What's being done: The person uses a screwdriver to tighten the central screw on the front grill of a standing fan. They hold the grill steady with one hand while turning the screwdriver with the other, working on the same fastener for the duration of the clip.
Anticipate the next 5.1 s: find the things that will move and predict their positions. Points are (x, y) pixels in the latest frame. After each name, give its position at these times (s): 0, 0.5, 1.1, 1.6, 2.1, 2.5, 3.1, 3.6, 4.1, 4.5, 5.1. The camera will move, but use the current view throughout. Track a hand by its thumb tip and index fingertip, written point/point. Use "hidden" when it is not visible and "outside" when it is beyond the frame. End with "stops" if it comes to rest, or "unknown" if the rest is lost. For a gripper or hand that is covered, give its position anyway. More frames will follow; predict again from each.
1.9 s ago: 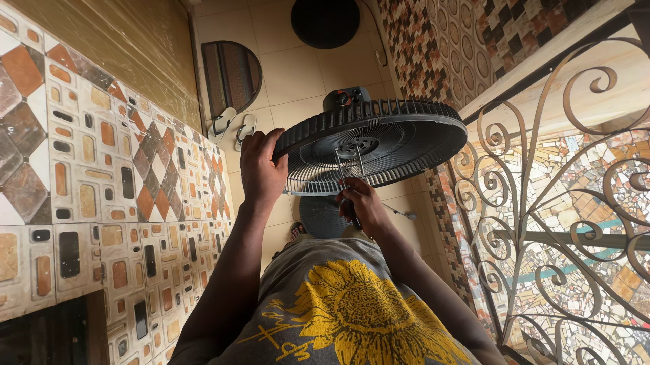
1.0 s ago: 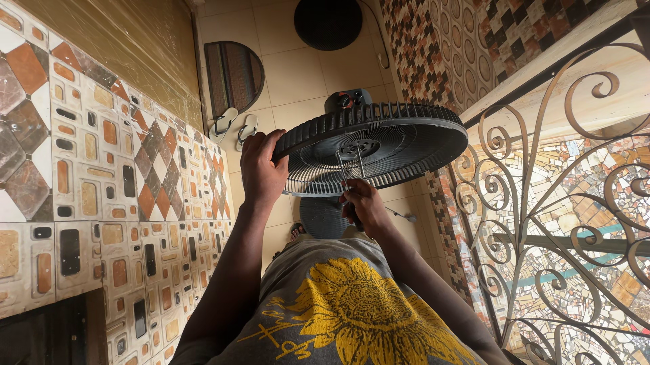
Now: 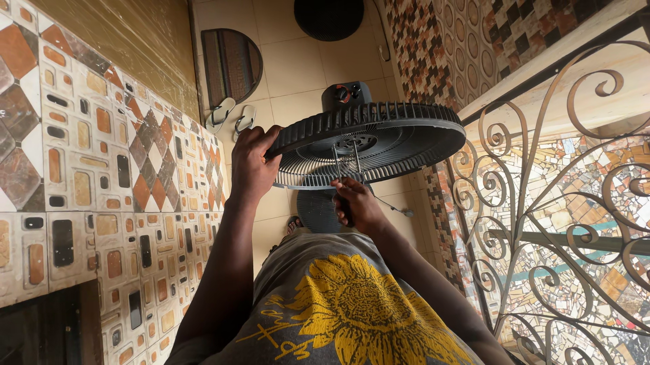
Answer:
left hand: (279, 152)/(280, 126) (274, 154)/(275, 127) (274, 150)/(274, 124) (273, 152)/(270, 124) (270, 152)/(269, 125) stops
right hand: (341, 184)/(333, 186) (336, 194)/(329, 188) (346, 189)/(342, 172) (348, 188)/(341, 177) (330, 190)/(334, 190) (339, 192)/(332, 182) (335, 191)/(329, 185) (333, 190)/(333, 185) (333, 191)/(335, 181) (334, 195)/(329, 193) (336, 183)/(329, 184)

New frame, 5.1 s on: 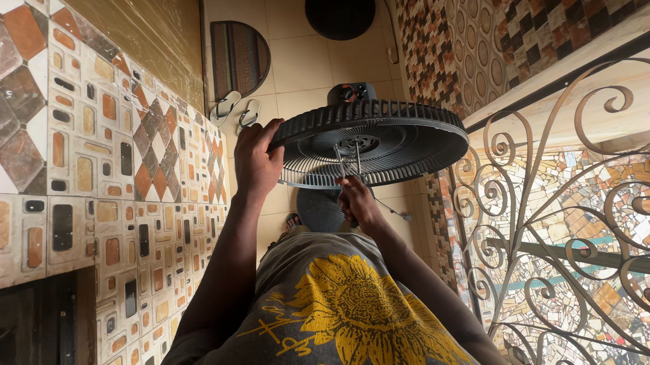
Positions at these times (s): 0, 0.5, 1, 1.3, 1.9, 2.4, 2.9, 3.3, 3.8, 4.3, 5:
right hand: (345, 182)/(337, 182) (334, 189)/(337, 189) (340, 189)/(336, 187) (347, 184)/(334, 186) (344, 184)/(332, 181) (337, 186)/(339, 179) (332, 190)/(330, 180) (339, 192)/(330, 186) (344, 183)/(338, 182) (340, 192)/(337, 196) (334, 194)/(336, 174)

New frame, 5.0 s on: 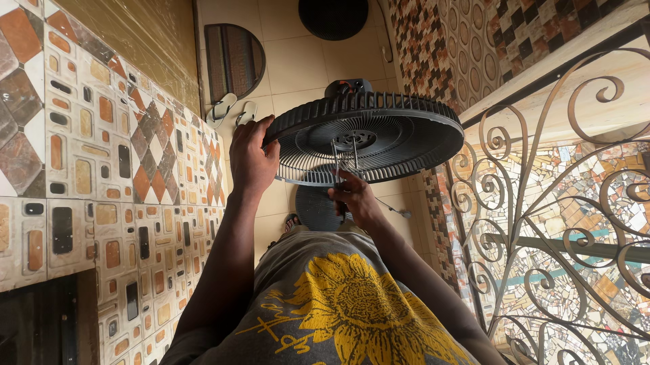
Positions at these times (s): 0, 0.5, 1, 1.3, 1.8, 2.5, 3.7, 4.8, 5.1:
black-handled screwdriver: (338, 182) (340, 186) (341, 186) (340, 187) (343, 186) (343, 185) (344, 185) (345, 187) (348, 192)
left hand: (274, 142)/(271, 116) (280, 138)/(263, 103) (317, 165)/(304, 166) (329, 171)/(336, 153) (326, 162)/(335, 141) (324, 162)/(336, 142) (327, 161)/(336, 147) (333, 153)/(333, 147) (338, 153)/(332, 155)
right hand: (331, 191)/(332, 171) (342, 184)/(336, 166) (345, 183)/(330, 181) (334, 189)/(331, 178) (348, 183)/(337, 176) (344, 183)/(340, 181) (339, 189)/(341, 184) (338, 191)/(344, 182) (340, 197)/(347, 186)

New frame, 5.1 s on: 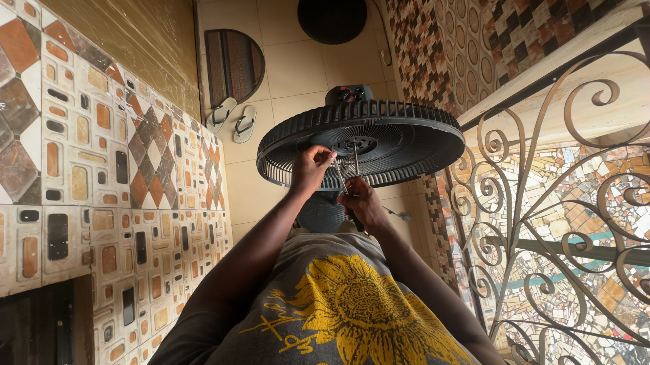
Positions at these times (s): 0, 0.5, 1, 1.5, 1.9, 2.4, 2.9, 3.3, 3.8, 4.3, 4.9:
black-handled screwdriver: (346, 194) (350, 199) (374, 202) (366, 192) (361, 188) (362, 188) (362, 188) (360, 188) (361, 188) (361, 189) (357, 184)
left hand: (336, 154)/(330, 157) (322, 158)/(321, 161) (329, 165)/(336, 165) (350, 168)/(354, 163) (351, 168)/(354, 159) (354, 168)/(354, 159) (354, 170)/(355, 160) (354, 169)/(354, 159) (356, 167)/(358, 161) (352, 154)/(358, 166) (359, 157)/(362, 169)
right hand: (338, 199)/(345, 188) (348, 212)/(351, 201) (374, 203)/(372, 202) (364, 184)/(361, 184) (362, 183)/(357, 182) (363, 184)/(358, 183) (362, 185)/(358, 183) (358, 185)/(356, 182) (354, 186)/(354, 180) (363, 185)/(353, 179) (357, 193)/(351, 177)

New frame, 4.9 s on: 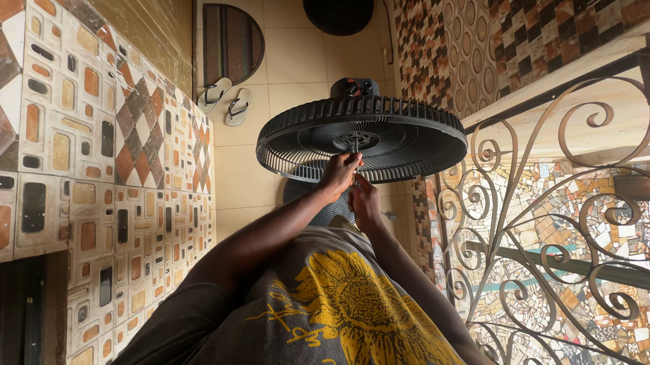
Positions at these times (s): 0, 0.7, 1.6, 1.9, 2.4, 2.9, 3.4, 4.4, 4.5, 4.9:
left hand: (360, 155)/(361, 168) (350, 154)/(355, 159) (352, 161)/(352, 148) stops
right hand: (353, 191)/(349, 175) (358, 183)/(350, 178) (352, 186)/(350, 189) (356, 186)/(351, 181) (359, 186)/(355, 176) (355, 188)/(358, 180) (359, 187)/(355, 177) (354, 185)/(349, 185) (360, 184)/(350, 186) (349, 187)/(355, 189)

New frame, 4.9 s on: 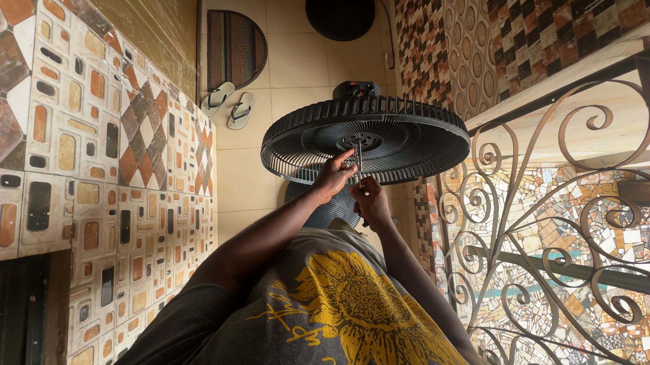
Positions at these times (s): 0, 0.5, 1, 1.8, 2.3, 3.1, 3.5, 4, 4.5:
right hand: (350, 189)/(356, 190) (357, 190)/(359, 187) (356, 190)/(363, 186) (358, 191)/(361, 183) (356, 195)/(364, 186) (355, 194)/(360, 185) (358, 195)/(362, 181) stops

